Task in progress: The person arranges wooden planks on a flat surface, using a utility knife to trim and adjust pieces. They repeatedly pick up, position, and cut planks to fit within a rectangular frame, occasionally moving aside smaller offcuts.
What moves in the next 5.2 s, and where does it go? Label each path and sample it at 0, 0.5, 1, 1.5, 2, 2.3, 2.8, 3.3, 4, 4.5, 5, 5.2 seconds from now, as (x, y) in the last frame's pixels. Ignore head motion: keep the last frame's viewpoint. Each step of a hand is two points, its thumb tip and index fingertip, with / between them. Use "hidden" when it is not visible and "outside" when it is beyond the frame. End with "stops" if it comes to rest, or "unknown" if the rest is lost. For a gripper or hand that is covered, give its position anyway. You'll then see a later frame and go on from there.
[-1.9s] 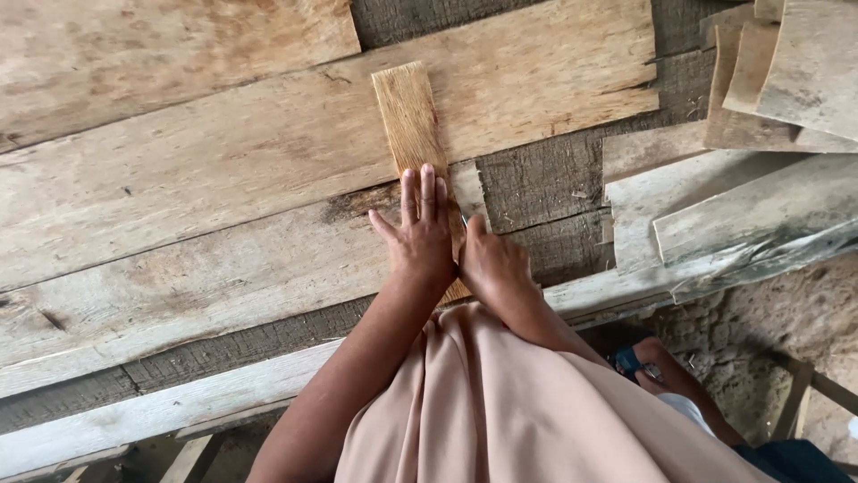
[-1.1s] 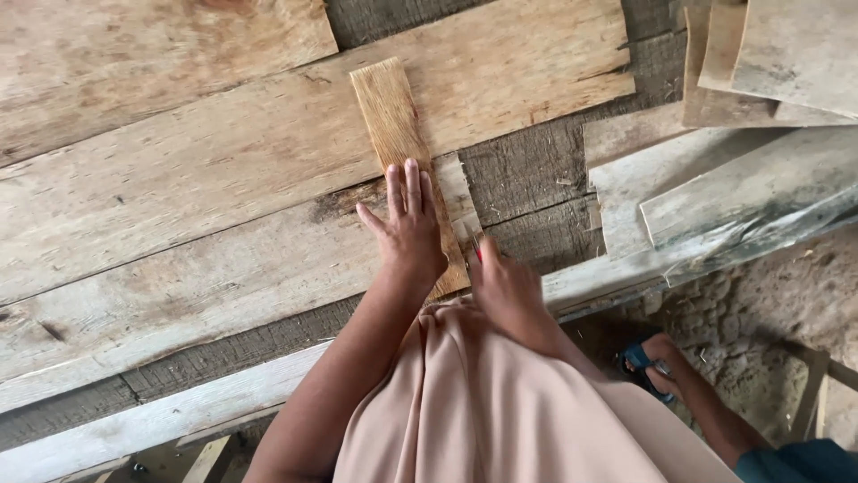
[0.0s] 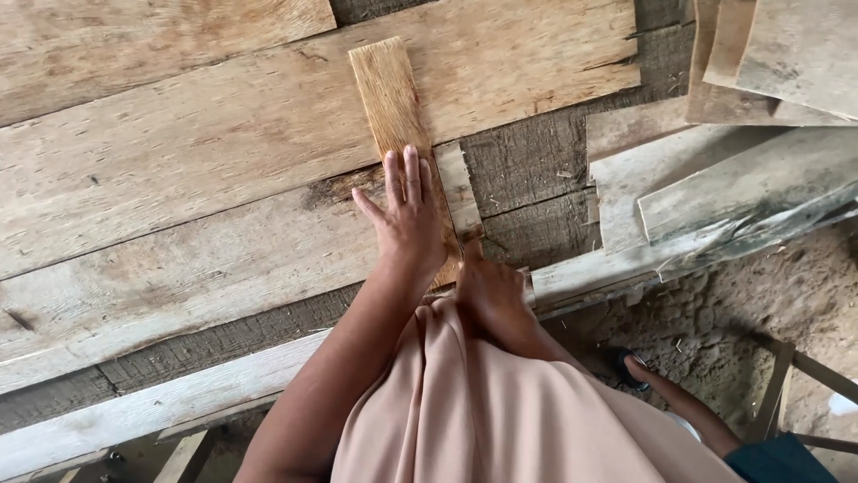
wooden straightedge slat: (405, 161) (407, 170) (412, 180) (419, 189) (282, 209) (378, 227) (379, 230) (383, 217) (368, 234) (395, 235) (499, 178) (568, 149)
red utility knife: (464, 260) (509, 207) (528, 182) stops
small veneer offcut: (459, 192) (459, 192) (457, 195) (450, 229) (542, 195) (470, 240) (492, 204) (492, 204) (491, 194) (507, 203) (599, 191) (710, 165)
left hand: (413, 240)/(423, 166) (421, 252)/(421, 170) (420, 252)/(418, 174) (428, 230)/(383, 188) (305, 245)/(290, 227) (357, 245)/(377, 248) (370, 246)/(356, 238) (429, 253)/(346, 219) (412, 248)/(327, 226) (420, 252)/(362, 222) (496, 196)/(483, 178) (554, 169)/(552, 158)
right hand: (471, 271)/(471, 263) (498, 213)/(511, 201) (461, 206)/(476, 192) (437, 233)/(450, 211) (543, 183)/(546, 158) (473, 227)/(471, 220) (467, 255)/(467, 247) (463, 253)/(469, 250) (484, 222)/(490, 210) (496, 205)/(500, 199) (581, 179)/(578, 172) (699, 157)/(706, 126)

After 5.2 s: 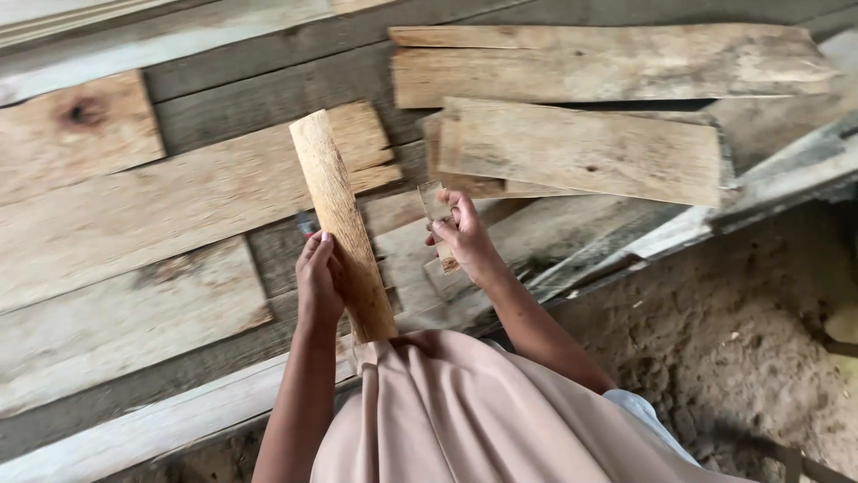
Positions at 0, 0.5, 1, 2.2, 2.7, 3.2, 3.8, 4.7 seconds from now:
wooden straightedge slat: (343, 225) (491, 203) (458, 239) (478, 230) (417, 236) (444, 232) stops
small veneer offcut: (438, 225) (529, 210) (561, 235) (549, 216) (564, 197) (570, 199) (620, 188) (540, 156)
stack of short veneer sheets: (579, 152) (579, 152) (579, 152) (579, 152) (579, 152) (579, 152) (555, 79) (449, 112)
left hand: (325, 240)/(330, 233) (448, 220)/(450, 226) (440, 237)/(429, 246) (442, 225)/(430, 214) (392, 235)/(376, 223) (528, 168)/(528, 184) (484, 141)/(485, 142) (426, 185)/(437, 188)
right hand: (435, 221)/(439, 200) (521, 208)/(523, 202) (555, 223)/(568, 219) (533, 201)/(534, 201) (545, 189)/(554, 188) (553, 188)/(563, 186) (608, 169)/(607, 183) (546, 145)/(553, 154)

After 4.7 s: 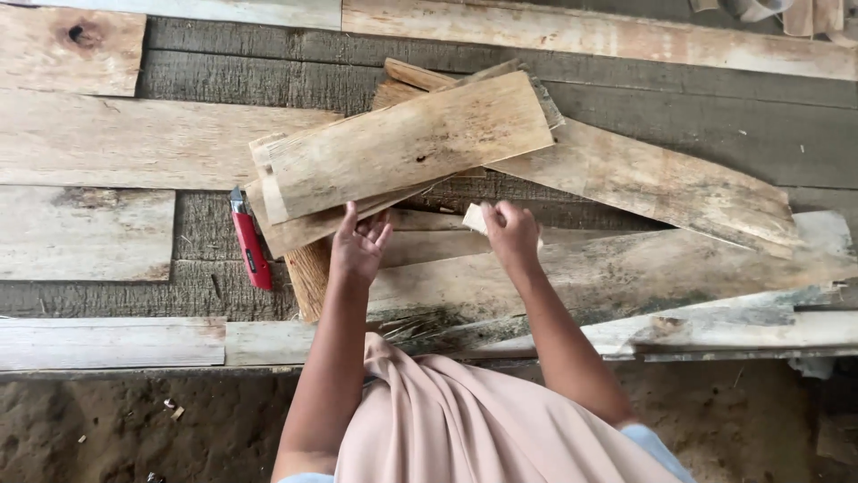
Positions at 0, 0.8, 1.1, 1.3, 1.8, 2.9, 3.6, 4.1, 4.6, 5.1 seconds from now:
small veneer offcut: (477, 219) (449, 199) stops
bundle of long weathered veneer sheets: (597, 279) (597, 279) (577, 282) (571, 291) (573, 290) (612, 317) (661, 288) (718, 224) outside outside
left hand: (346, 203)/(365, 212) (437, 252)/(434, 227) (480, 248)/(470, 222) (485, 237)/(471, 221) (521, 260)/(494, 248) (547, 271)/(518, 268) (610, 276)/(611, 230) (642, 263)/(619, 240) (793, 275)/(761, 258) (794, 329)/(789, 286)
right hand: (480, 209)/(488, 221) (479, 228)/(495, 222) (492, 277)/(493, 261) (513, 309)/(522, 312) (511, 326)/(515, 337) (552, 343)/(558, 342) (586, 335)/(604, 333) (717, 262)/(723, 269) outside (815, 316)/(848, 315)

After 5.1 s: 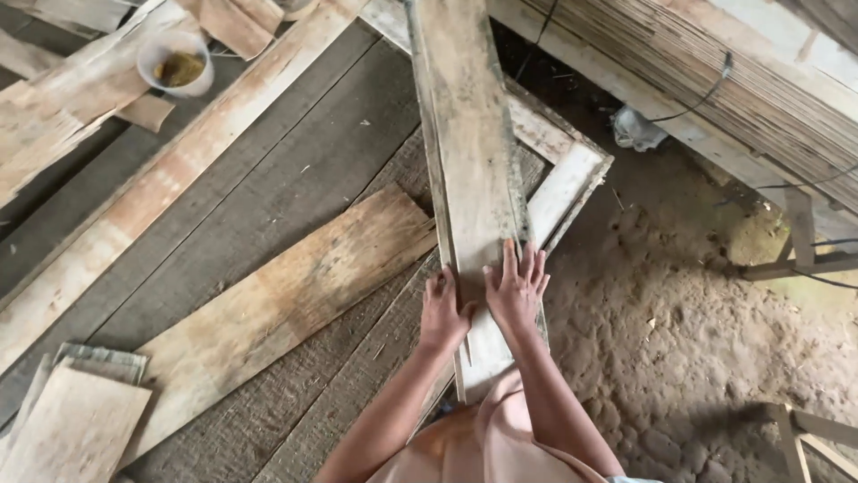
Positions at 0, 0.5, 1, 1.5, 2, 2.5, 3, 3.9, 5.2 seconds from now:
stack of short veneer sheets: (78, 427) (78, 427) (78, 427) (78, 427) outside outside outside (236, 334) (236, 334)
bundle of long weathered veneer sheets: (473, 168) (475, 175) (446, 243) stops
long tan veneer sheet with split end: (255, 322) (255, 322) (255, 322) (255, 322) (247, 338) (251, 352) (150, 331) outside (490, 183)
left hand: (477, 305)/(446, 268) (468, 317)/(453, 282) (446, 332)/(432, 292) (194, 451)/(190, 460) outside outside outside outside (482, 226)/(456, 219)
right hand: (486, 270)/(508, 240) (470, 273)/(488, 244) (439, 280)/(447, 258) (243, 384)/(229, 360) (172, 397)/(161, 342) (191, 388)/(202, 351) (83, 349)/(81, 337) outside (516, 217)/(539, 205)

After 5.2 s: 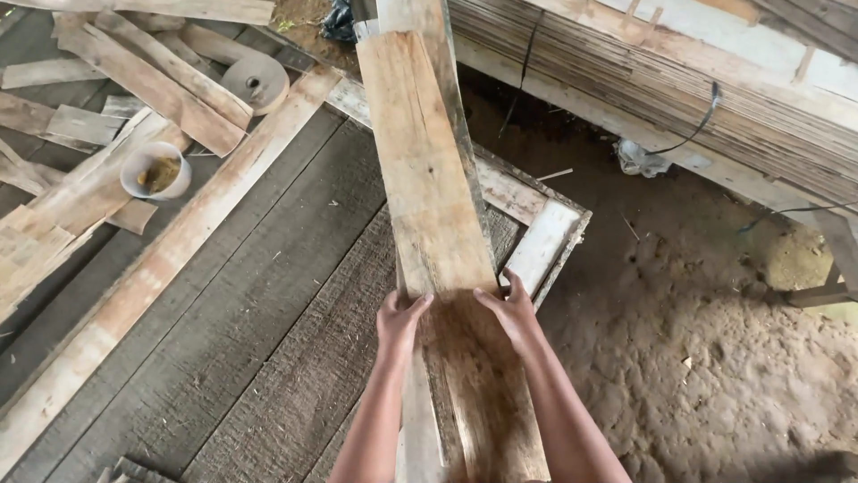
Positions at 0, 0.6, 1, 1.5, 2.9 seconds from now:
stack of short veneer sheets: (134, 474) (134, 474) (134, 474) (134, 474) outside
long tan veneer sheet with split end: (446, 255) (440, 222) (446, 223) (453, 263) hidden
left hand: (441, 300)/(418, 292) (467, 281)/(418, 269) (473, 291)/(422, 273) (404, 372)/(404, 356) outside
right hand: (472, 292)/(502, 271) (475, 330)/(481, 283) (478, 346)/(485, 293) (404, 392)/(390, 377) outside

